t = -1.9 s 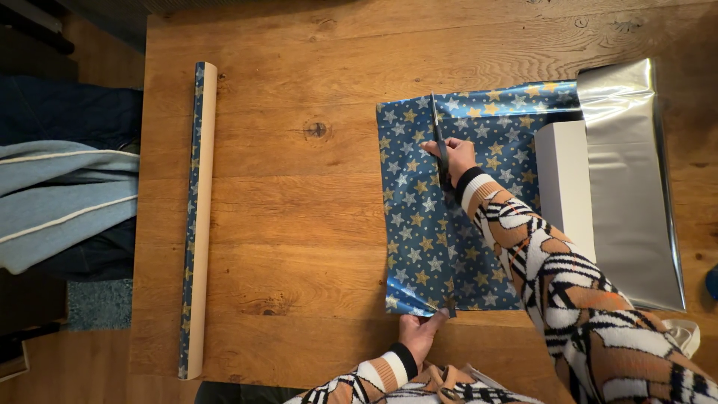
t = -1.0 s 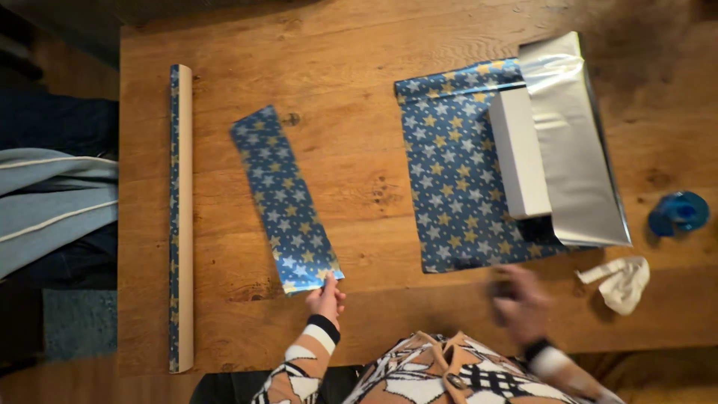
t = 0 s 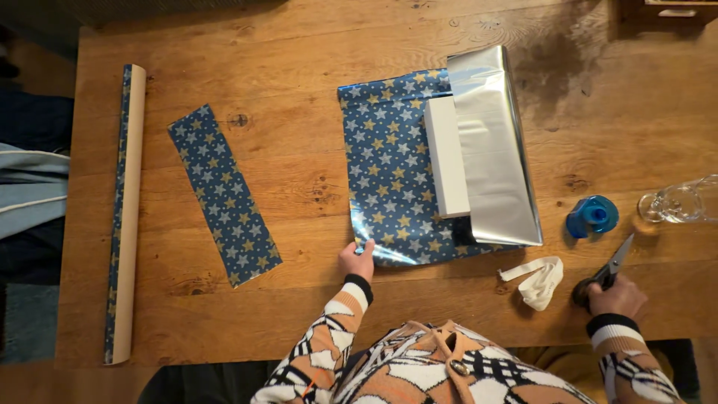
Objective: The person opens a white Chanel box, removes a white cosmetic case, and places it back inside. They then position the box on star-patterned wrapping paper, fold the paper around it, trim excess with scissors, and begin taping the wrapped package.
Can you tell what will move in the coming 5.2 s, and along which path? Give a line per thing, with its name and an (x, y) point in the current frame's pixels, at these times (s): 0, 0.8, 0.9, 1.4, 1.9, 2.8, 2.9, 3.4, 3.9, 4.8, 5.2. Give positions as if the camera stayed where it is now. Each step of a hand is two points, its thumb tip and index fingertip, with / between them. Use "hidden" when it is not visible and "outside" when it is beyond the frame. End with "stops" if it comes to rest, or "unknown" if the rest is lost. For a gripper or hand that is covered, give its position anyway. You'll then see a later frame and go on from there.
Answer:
black-handled scissors: (607, 273) (621, 284) stops
large star-patterned wrapping sheet with silver back: (438, 163) (416, 171) (424, 173) (433, 166) (441, 175) (427, 188) (426, 189) (421, 185) (417, 196) stops
white Chanel box: (447, 157) (412, 163) (425, 163) (447, 157) (439, 174) (431, 184) (427, 185) (425, 180) (419, 188) (425, 204) (427, 225)
left hand: (372, 240)/(363, 252) (391, 242)/(379, 256) (388, 238)/(377, 250) (366, 209)/(355, 215) (409, 291)/(408, 295) (338, 238)/(325, 246) (342, 256)/(329, 260) (334, 203)/(327, 210) (328, 208)/(311, 204) (380, 225)/(362, 213) (342, 250)/(309, 247)
right hand: (588, 275)/(608, 276) (451, 182)/(478, 133) (439, 183)/(462, 135) (414, 208)/(419, 162) (438, 194)/(447, 152) (490, 144)/(500, 140) (481, 139)/(495, 125) (497, 135)/(516, 105) (520, 204)/(527, 191) (479, 207)/(483, 213) (509, 237)/(534, 227)

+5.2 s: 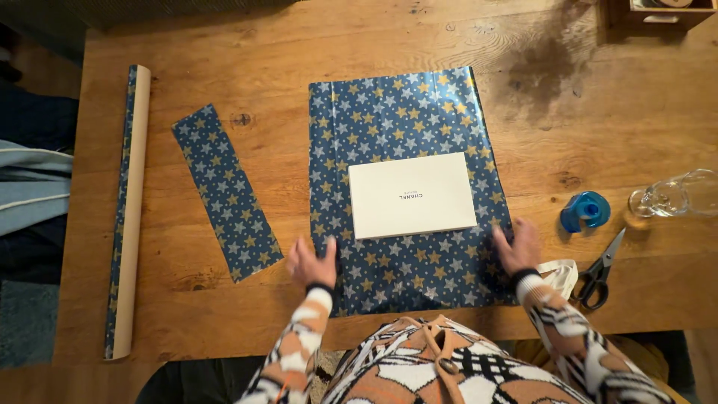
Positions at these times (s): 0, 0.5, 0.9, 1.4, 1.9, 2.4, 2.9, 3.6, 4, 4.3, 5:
large star-patterned wrapping sheet with silver back: (407, 192) (409, 187) (403, 187) (406, 186) (406, 185) (402, 159) (403, 161) (404, 158) (406, 159) (407, 170) (406, 177)
left hand: (334, 240)/(302, 237) (339, 278)/(326, 274) (336, 274)/(328, 280) (315, 292)/(332, 266) (313, 281)/(326, 279) (312, 228)/(310, 225) (311, 197)/(316, 215) (396, 213)/(381, 166) (401, 209)/(388, 156) (405, 217)/(394, 166) (401, 210)/(403, 201)
right hand: (495, 226)/(518, 217) (496, 255)/(524, 247) (494, 250)/(510, 249) (497, 298)/(482, 260) (510, 284)/(495, 275) (515, 208)/(514, 210) (487, 189)/(513, 179) (405, 225)/(408, 193) (407, 212)/(418, 177) (424, 126)/(431, 98) (429, 101)/(433, 85)

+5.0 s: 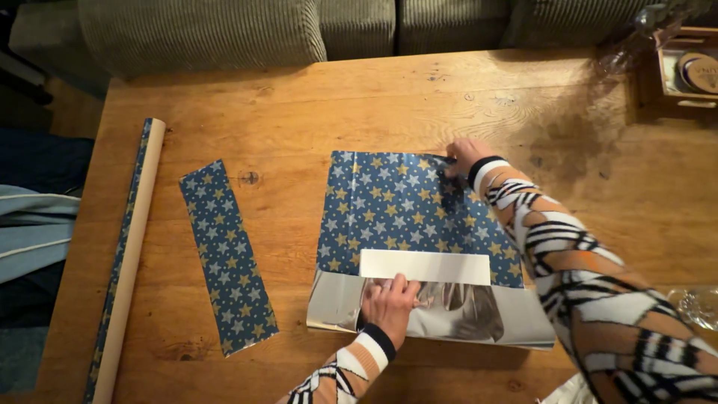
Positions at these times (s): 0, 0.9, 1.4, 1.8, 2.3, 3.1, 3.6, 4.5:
large star-patterned wrapping sheet with silver back: (420, 249) (431, 297) (431, 295) (432, 294) (439, 308) (435, 292) (433, 294) (436, 300)
left hand: (411, 298)/(414, 288) (445, 361)/(423, 327) (422, 328)/(419, 326) (423, 328)/(418, 326) (427, 334)/(422, 324) (372, 326)/(367, 314) (324, 270)/(321, 270) (375, 297)/(352, 258)
right hand: (449, 172)/(454, 155) (489, 346)/(478, 334) (531, 279)/(563, 264) (543, 255)/(555, 246) (434, 351)/(436, 320) (449, 340)/(443, 321) (449, 341)/(440, 322) (460, 338)/(436, 330)

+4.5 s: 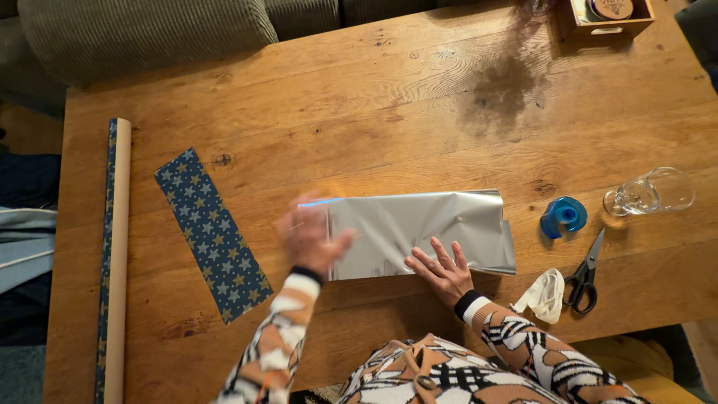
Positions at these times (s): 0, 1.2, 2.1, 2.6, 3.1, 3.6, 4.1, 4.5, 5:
large star-patterned wrapping sheet with silver back: (406, 235) (407, 211) (429, 217) (428, 217) (427, 216) (422, 215) (425, 214) (424, 218) (425, 221)
left hand: (351, 233)/(325, 202) (412, 229)/(363, 215) (397, 247)/(395, 243) (396, 243)/(390, 238) (397, 233)/(384, 233) (396, 232)/(385, 234) (397, 230)/(385, 232) (392, 226)/(388, 216) (429, 274)/(416, 235)
right hand: (432, 263)/(409, 257) (424, 214)/(433, 186) (459, 237)/(456, 233) (465, 232)/(463, 232) (470, 227)/(471, 222) (526, 235)/(527, 232) (449, 230)/(452, 226) (429, 218)/(435, 210) (428, 217)/(434, 210)

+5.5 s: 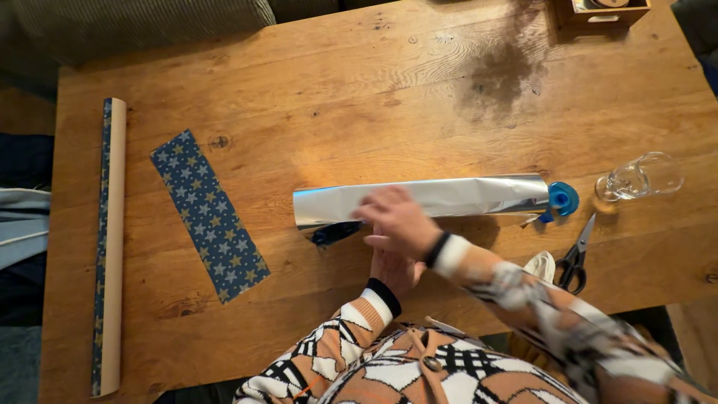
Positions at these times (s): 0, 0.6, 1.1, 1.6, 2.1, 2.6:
blue tape dispenser: (561, 200) (561, 200) (561, 200) (560, 193) (464, 196) (434, 217)
left hand: (428, 257)/(412, 217) (434, 261)/(417, 221) (428, 259)/(414, 216) (428, 256)/(411, 214) (425, 241)/(405, 208) (410, 229)/(403, 211)
right hand: (370, 239)/(356, 217) (331, 227)/(338, 224) (419, 166)/(445, 149) (537, 192)/(579, 205) (464, 207)/(467, 180) (445, 225)/(438, 182)

